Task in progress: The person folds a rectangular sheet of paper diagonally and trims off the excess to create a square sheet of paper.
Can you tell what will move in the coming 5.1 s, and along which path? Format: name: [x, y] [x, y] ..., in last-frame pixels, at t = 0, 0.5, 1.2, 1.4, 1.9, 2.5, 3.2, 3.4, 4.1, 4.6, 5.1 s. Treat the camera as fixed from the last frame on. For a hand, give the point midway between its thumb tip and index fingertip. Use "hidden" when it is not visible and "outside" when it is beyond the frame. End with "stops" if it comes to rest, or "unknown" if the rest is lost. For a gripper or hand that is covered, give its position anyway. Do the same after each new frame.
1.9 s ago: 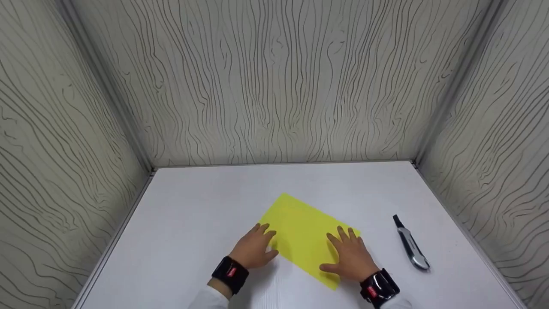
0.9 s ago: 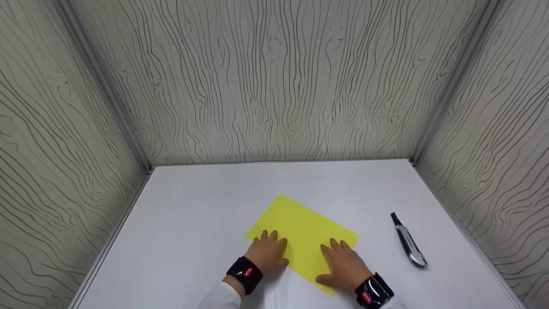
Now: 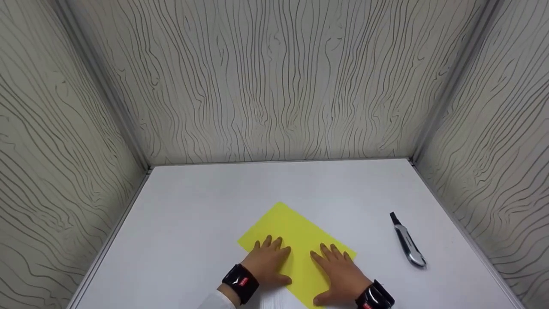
yellow sheet of paper: [297, 249] [297, 248] [297, 248] [296, 246] [293, 241] [290, 235] [291, 237] [290, 238] [289, 233] stops
left hand: [298, 272] [297, 273] [292, 279] [292, 273] [289, 267] [287, 265] [289, 253] [291, 246] [303, 256] stops
right hand: [318, 283] [319, 286] [319, 281] [318, 278] [324, 276] [328, 264] [340, 257] [337, 255] [333, 253] [330, 254] [330, 265]

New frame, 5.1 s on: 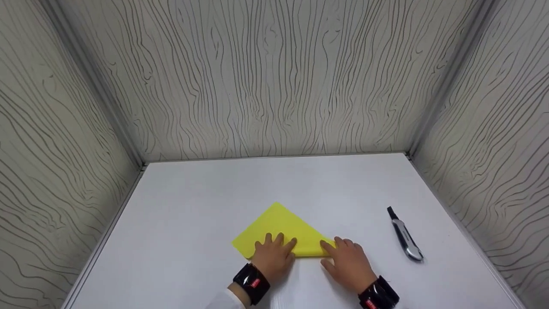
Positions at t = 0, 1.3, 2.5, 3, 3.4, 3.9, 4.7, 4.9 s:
right hand: [328, 261] [317, 269] stops

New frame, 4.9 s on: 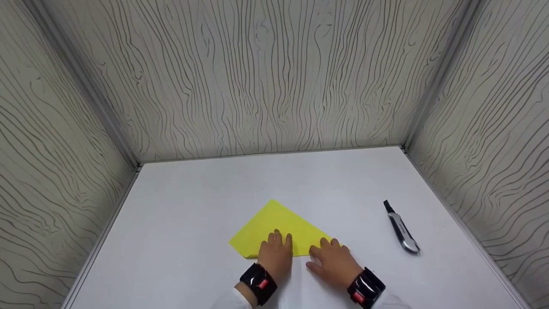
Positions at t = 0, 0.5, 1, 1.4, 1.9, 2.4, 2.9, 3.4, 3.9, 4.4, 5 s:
left hand: [296, 250] [299, 251] [301, 250] [299, 252] [294, 257] [296, 255] [296, 272] [288, 273] [288, 277] [285, 279] [279, 276]
right hand: [316, 266] [314, 255] [309, 250] [314, 252] [319, 254] [322, 269] [327, 270] [330, 270] [338, 271] [346, 271] [348, 272]

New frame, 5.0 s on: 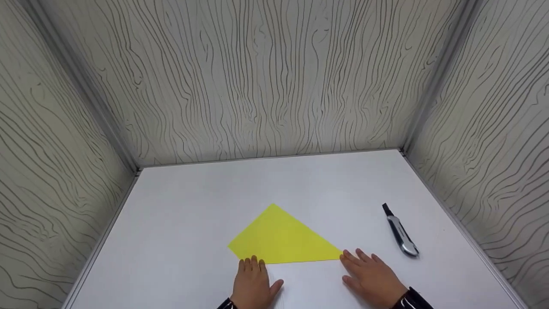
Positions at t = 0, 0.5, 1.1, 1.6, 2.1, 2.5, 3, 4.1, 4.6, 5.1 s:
yellow sheet of paper: [280, 238] [281, 235] [287, 238] [300, 248] [304, 253] [304, 253] [304, 253] [306, 246] [305, 241] [306, 241]
left hand: [278, 280] [274, 269] [279, 262] [290, 259] [298, 264] [299, 264] [298, 263] [279, 238] stops
right hand: [348, 276] [348, 281] [342, 292] [323, 264] [320, 251] [320, 252] [318, 252] [321, 236] [329, 226] [327, 231]

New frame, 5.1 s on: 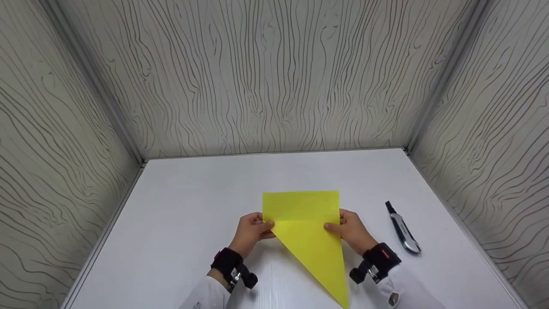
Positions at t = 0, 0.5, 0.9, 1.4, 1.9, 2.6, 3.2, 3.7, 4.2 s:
yellow sheet of paper: [309, 235] [311, 240] [310, 244] [314, 245] [316, 247] [314, 254] [316, 258] [313, 261] [312, 260]
left hand: [281, 228] [284, 232] [287, 237] [285, 237] [282, 234] [283, 236] [286, 243] [294, 250] [298, 249]
right hand: [330, 226] [329, 230] [328, 234] [331, 231] [331, 232] [339, 233] [333, 239] [328, 243] [328, 243]

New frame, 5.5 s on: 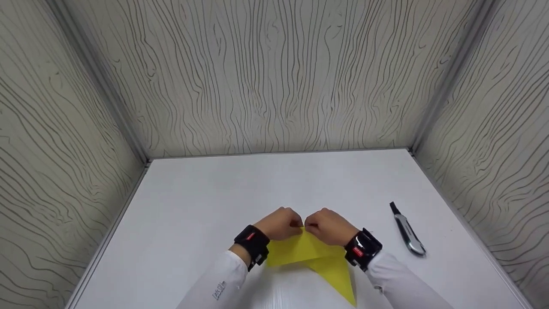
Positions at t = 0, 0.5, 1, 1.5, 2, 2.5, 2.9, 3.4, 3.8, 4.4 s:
yellow sheet of paper: [312, 256] [311, 257] [309, 257] [306, 255] [307, 252] [308, 251] [308, 250] [303, 248] [303, 247] [305, 240]
left hand: [308, 239] [306, 241] [304, 242] [300, 241] [295, 239] [287, 237] [282, 233] [274, 227] [275, 223] [286, 228]
right hand: [315, 238] [313, 241] [321, 241] [324, 241] [329, 237] [334, 236] [336, 238] [335, 239] [337, 245] [340, 241]

